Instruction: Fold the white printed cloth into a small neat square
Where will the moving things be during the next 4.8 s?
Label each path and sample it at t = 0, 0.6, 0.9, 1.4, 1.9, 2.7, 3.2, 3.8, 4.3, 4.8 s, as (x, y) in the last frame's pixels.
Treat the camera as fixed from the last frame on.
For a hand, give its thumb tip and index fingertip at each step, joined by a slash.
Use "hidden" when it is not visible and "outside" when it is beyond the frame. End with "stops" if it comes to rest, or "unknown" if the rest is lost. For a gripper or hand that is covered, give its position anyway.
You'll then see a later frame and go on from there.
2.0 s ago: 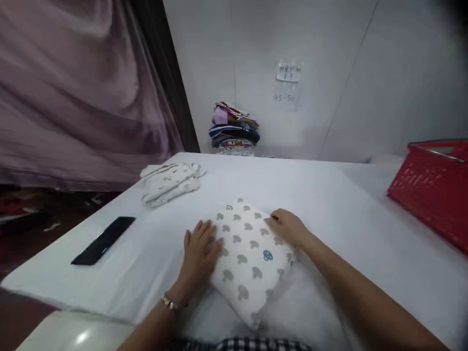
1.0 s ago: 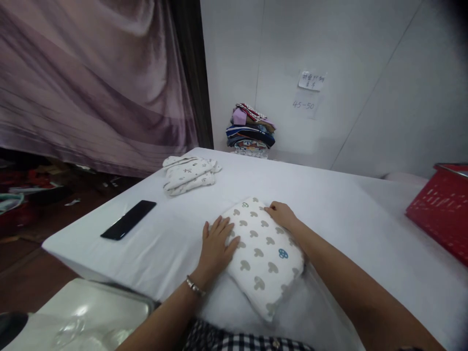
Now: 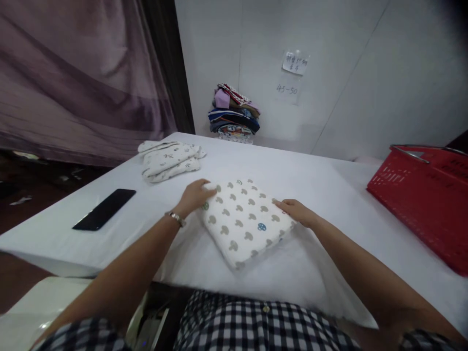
white cloth with grey mushroom print: (245, 220) (247, 197) (248, 198) (247, 200) stops
left hand: (216, 189)/(211, 183) (220, 205)/(213, 218) (226, 224)/(217, 217) (221, 230)/(219, 228) (230, 225)/(234, 206) (242, 224)/(235, 208) (238, 183)/(231, 174) (234, 186)/(227, 177) (234, 186)/(227, 176) (224, 187)/(214, 182)
right hand: (275, 201)/(280, 212) (285, 205)/(285, 209) (282, 210)/(283, 208) (280, 213)/(280, 206) (265, 213)/(264, 197) (245, 186)/(250, 177) (246, 187)/(250, 179) (246, 178)/(250, 171) (253, 202)/(255, 190) (268, 194)/(274, 185)

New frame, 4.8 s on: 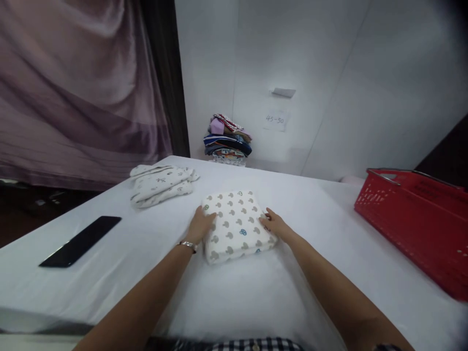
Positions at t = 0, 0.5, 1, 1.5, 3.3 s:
white cloth with grey mushroom print: (236, 225) (236, 228) (260, 227) (300, 244) hidden
left hand: (215, 212)/(206, 206) (222, 215)/(218, 215) (256, 221)/(251, 211) (301, 256)/(293, 227) (281, 264)/(292, 254)
right hand: (260, 217)/(266, 207) (258, 214)/(256, 212) (270, 219)/(260, 205) (302, 255)/(301, 224) (394, 181)/(390, 180)

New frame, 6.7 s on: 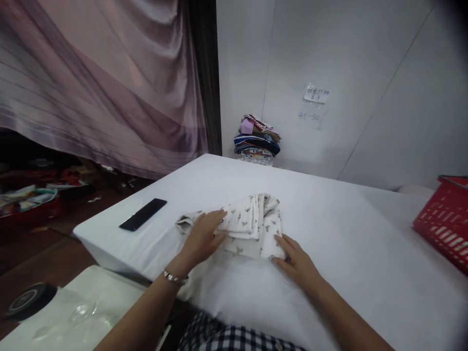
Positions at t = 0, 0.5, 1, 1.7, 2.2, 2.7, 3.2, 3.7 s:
white cloth with small animal and plant print: (238, 226) (243, 224) (281, 236) (286, 233) (289, 249) (295, 262) (298, 206) (275, 204)
left hand: (221, 232)/(225, 215) (231, 219)/(232, 224) (232, 208)/(231, 211) (283, 262)/(285, 266) (283, 248)/(283, 243) (261, 206)/(255, 207) (241, 147)/(240, 151) (238, 145)/(237, 153)
right hand: (278, 258)/(276, 238) (287, 246)/(280, 239) (381, 263)/(373, 250) (310, 245)/(293, 242) (318, 260)/(310, 252) (362, 275)/(348, 264) (390, 201)/(389, 198) (350, 203)/(353, 199)

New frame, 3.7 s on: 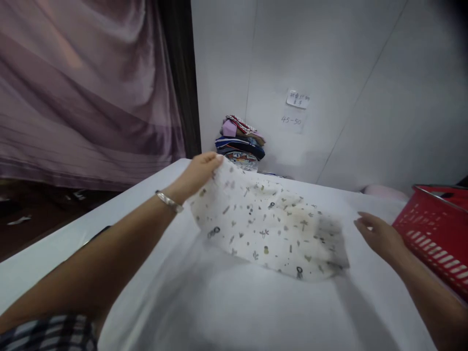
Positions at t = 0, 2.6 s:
white cloth with small animal and plant print: (269, 224) (280, 262)
left hand: (224, 159)/(223, 169) (204, 227)/(201, 212)
right hand: (347, 220)/(347, 213) (367, 305)/(362, 306)

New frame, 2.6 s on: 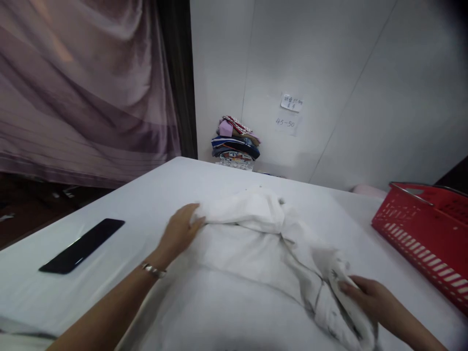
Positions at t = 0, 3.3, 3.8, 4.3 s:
white cloth with small animal and plant print: (271, 249) (280, 256) (308, 264) (247, 182)
left hand: (201, 218)/(198, 205) (236, 219)/(231, 223) (218, 221)/(216, 231) (200, 158)/(200, 165)
right hand: (345, 283)/(342, 286) (361, 277)/(356, 277) unknown

